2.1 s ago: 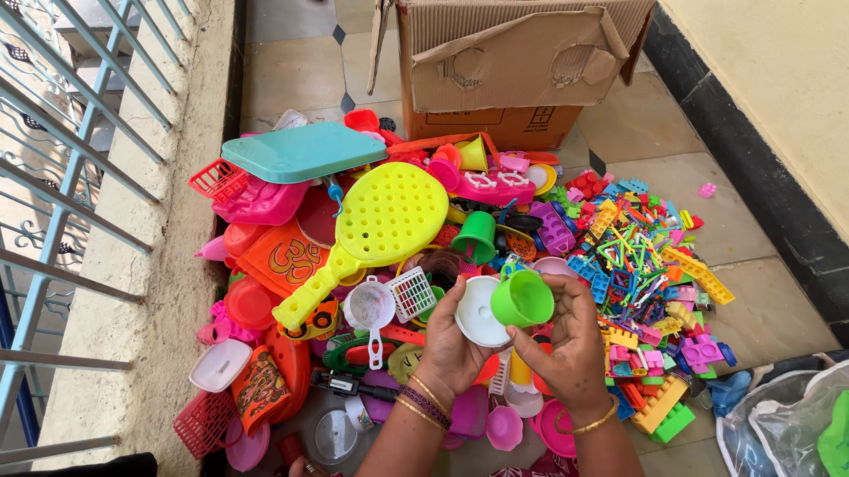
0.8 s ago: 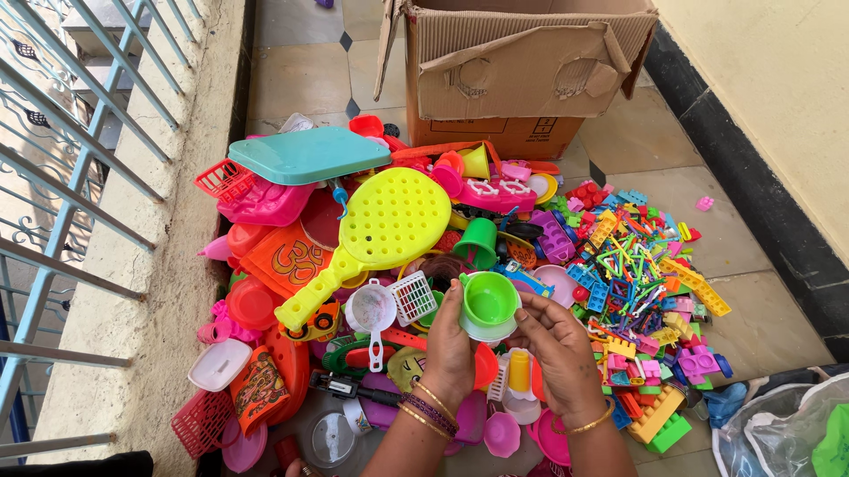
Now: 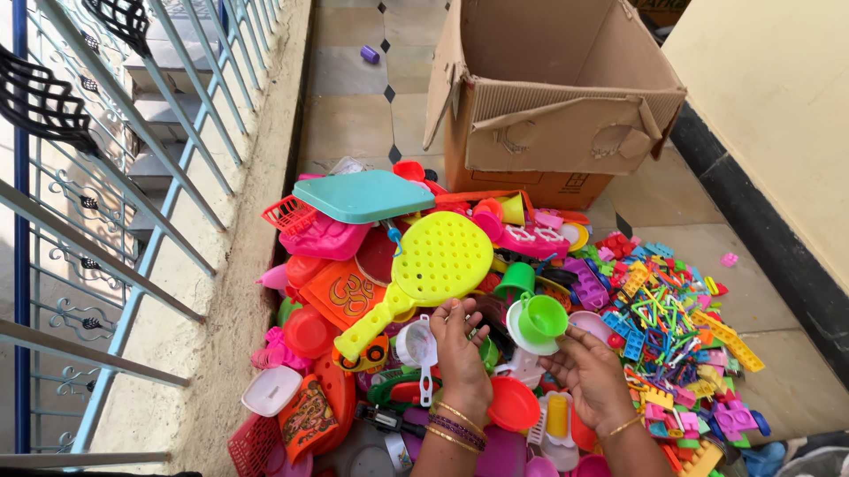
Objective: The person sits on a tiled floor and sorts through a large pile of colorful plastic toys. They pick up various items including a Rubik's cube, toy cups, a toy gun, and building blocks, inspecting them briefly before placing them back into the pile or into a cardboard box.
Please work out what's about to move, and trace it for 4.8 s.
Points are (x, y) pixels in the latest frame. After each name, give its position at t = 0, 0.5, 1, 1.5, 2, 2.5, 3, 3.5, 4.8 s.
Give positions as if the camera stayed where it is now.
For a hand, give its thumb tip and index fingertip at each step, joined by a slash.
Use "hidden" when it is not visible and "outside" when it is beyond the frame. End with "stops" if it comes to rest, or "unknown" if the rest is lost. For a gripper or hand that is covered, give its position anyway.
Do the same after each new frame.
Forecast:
light green toy cup: (543, 319) (553, 52) hidden hidden hidden hidden hidden hidden hidden
white toy saucer: (528, 334) (554, 74) hidden hidden hidden hidden hidden hidden hidden
dark green toy bucket: (516, 281) (516, 281) (513, 278) (577, 275) (540, 346) (511, 331) (553, 349) (545, 349) (561, 346)
left hand: (457, 306)/(457, 300) (448, 298)/(447, 291) (451, 297)/(447, 291) (473, 301)/(469, 295) (532, 323)/(540, 319) (483, 313)/(519, 317) (585, 392)/(556, 310) (580, 402)/(547, 309) (595, 394)/(562, 314)
right hand: (564, 336)/(556, 327) (614, 65)/(606, 69) (510, 321)/(516, 297) (565, 323)/(595, 283) (565, 364)/(559, 339) (601, 341)/(597, 319) (582, 352)/(573, 327) (577, 366)/(572, 332) (608, 355)/(603, 338)

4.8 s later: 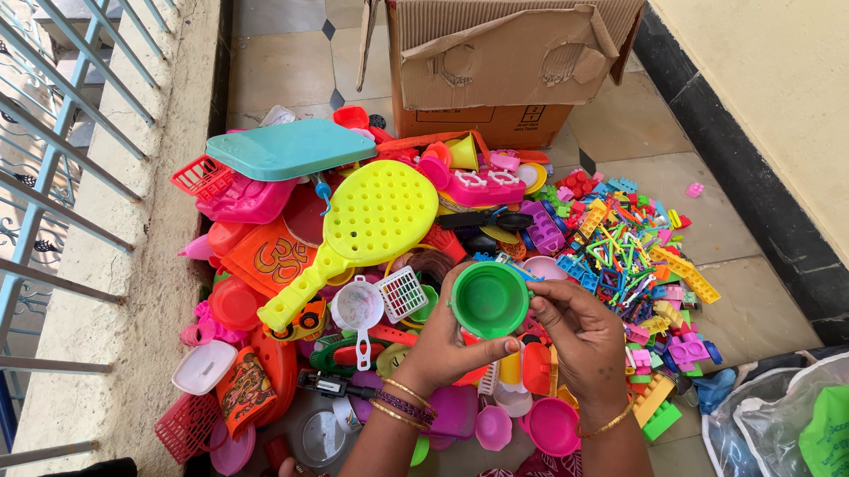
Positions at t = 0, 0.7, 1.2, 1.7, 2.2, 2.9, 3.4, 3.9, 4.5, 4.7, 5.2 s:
dark green toy bucket: (490, 299) (516, 283) (507, 305) (503, 300) (501, 314) (501, 293) (491, 291) (498, 117) hidden hidden hidden
white toy gun: (473, 317) (473, 317) (473, 317) (473, 317) (473, 317) (473, 317) (473, 317) (473, 317) (473, 308) (477, 302) (497, 298)
left hand: (516, 347)/(489, 266) (467, 286)/(467, 274) (468, 286)/(463, 280) (460, 278)/(452, 301) (460, 280)/(455, 304) unknown
right hand: (537, 305)/(533, 287) (562, 287)/(555, 277) (557, 292)/(553, 286) (549, 291)/(535, 311) (550, 292)/(529, 313) (546, 291)/(529, 301) (523, 302)/(518, 302) (531, 109)/(522, 122) (479, 300)/(491, 283) (471, 322)/(497, 286) (493, 295)/(512, 264)

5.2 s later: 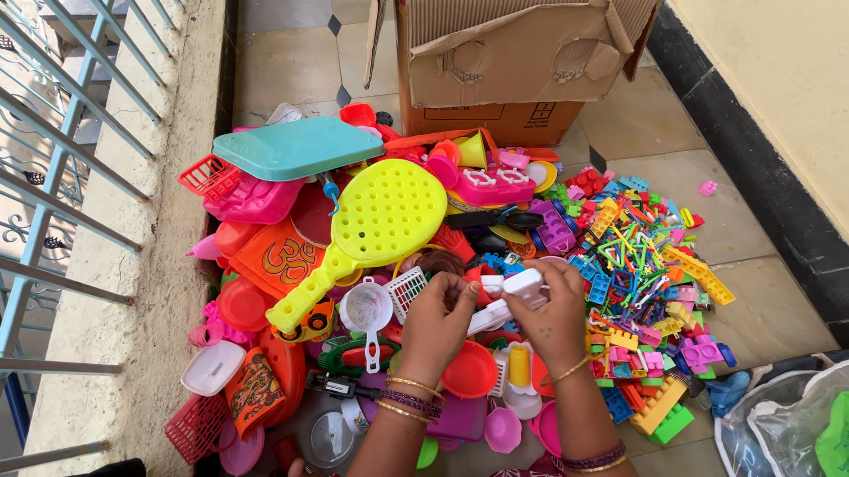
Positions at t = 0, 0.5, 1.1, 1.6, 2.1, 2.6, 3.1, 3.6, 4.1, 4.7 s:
white toy gun: (509, 299) (512, 273) (458, 260) (522, 264) (526, 263) (513, 269) (515, 269) (493, 265) (472, 260) (473, 262)
left hand: (476, 285)/(466, 293) (488, 286)/(465, 260) (458, 273)/(465, 257) (522, 324)/(510, 275) (548, 358)/(500, 265) (546, 365)/(502, 253) (549, 375)/(507, 257) (537, 364)/(484, 241) (497, 345)/(467, 241) (534, 384)/(466, 241)
right hand: (506, 297)/(525, 265) (571, 271)/(576, 265) (477, 336)/(481, 272) (499, 298)/(521, 277) (496, 296)/(514, 276) (488, 303)/(505, 280) (491, 304)/(510, 276) (489, 339)/(503, 270) (524, 354)/(498, 273) (511, 355)/(494, 273)

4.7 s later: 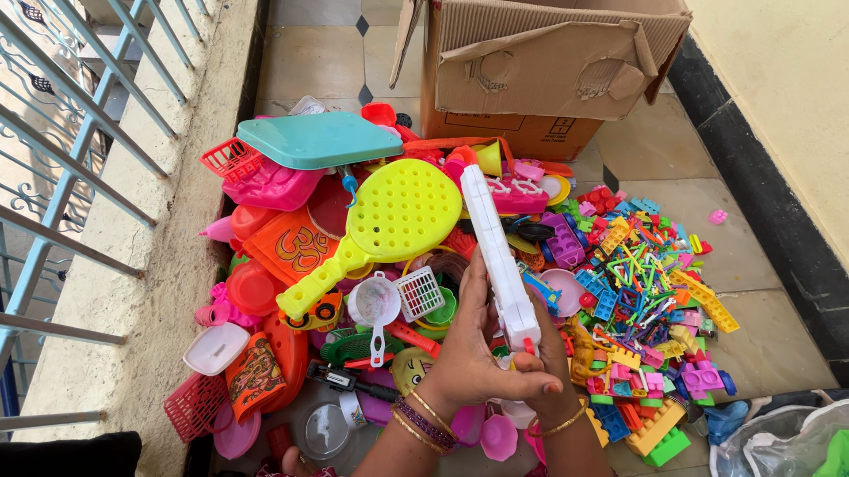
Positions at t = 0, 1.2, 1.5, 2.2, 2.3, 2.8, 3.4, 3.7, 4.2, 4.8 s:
white toy gun: (500, 261) (498, 259) (502, 258) (524, 266) (527, 269) (508, 283) (503, 281) (506, 280) (509, 302) (528, 309)
left hand: (552, 388)/(488, 242) (540, 383)/(491, 239) (543, 389)/(490, 239) (546, 396)/(501, 243) (537, 362)/(511, 248) (506, 323)/(506, 261) (510, 324)/(506, 266) (514, 322)/(510, 270) (517, 328)/(518, 285) (506, 336)/(531, 293)
right hand: (526, 359)/(510, 277) (518, 360)/(503, 276) (519, 355)/(504, 277) (538, 377)/(519, 281) (535, 377)/(519, 283) (519, 389)/(507, 289) (505, 367)/(501, 288) (506, 348)/(502, 293) (503, 350)/(498, 307) (531, 347)/(543, 291)

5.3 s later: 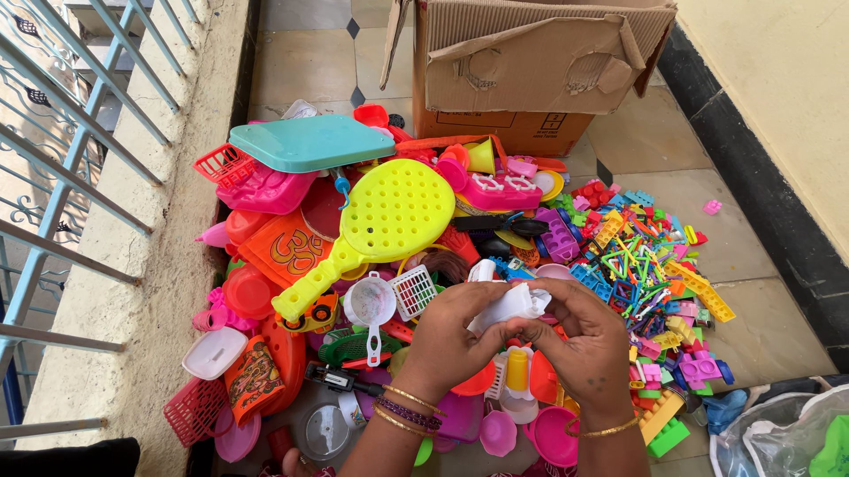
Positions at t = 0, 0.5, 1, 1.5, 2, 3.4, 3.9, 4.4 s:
white toy gun: (508, 305) (514, 305) (485, 255) (483, 231) (490, 240) (512, 240) (502, 242) (479, 219)
left hand: (516, 327)/(507, 287) (525, 328)/(509, 287) (497, 310)/(499, 278) (448, 270)/(461, 249) (492, 294)/(493, 261) (501, 311)/(495, 261) (500, 302)/(501, 273) (489, 276)/(456, 248)
right hand: (516, 325)/(526, 284) (524, 319)/(535, 286) (509, 330)/(516, 309) (502, 320)/(504, 312) (507, 303)/(508, 269) (508, 321)/(500, 286) (491, 324)/(484, 289) (498, 295)/(498, 265)

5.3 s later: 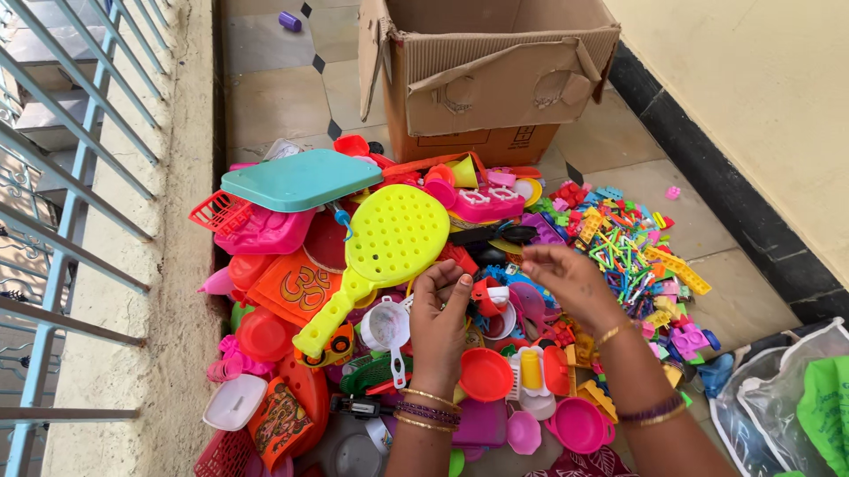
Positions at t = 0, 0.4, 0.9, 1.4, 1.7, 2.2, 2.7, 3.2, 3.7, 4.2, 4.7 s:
red toy frying pan: (484, 374) (494, 370) (543, 319) (577, 314) (583, 315) (590, 316) (597, 316) (592, 316) (589, 317) (585, 317) (581, 315)
left hand: (465, 279)/(456, 264) (495, 290)/(485, 273) (505, 292)/(490, 278) (540, 317)/(530, 296) (544, 328)/(535, 299) (551, 336)/(537, 304) (553, 336)/(542, 308) (552, 336)/(542, 308) (549, 335)/(541, 307) stops
right hand: (530, 268)/(525, 254) (489, 390)/(488, 326) (540, 359)/(526, 286) (572, 358)/(558, 273) (581, 360)/(568, 271) (582, 344)/(576, 268) (576, 295)/(586, 275) (576, 294)/(584, 275) (579, 290)/(587, 283) (577, 291)/(581, 282) (576, 298)/(578, 290)

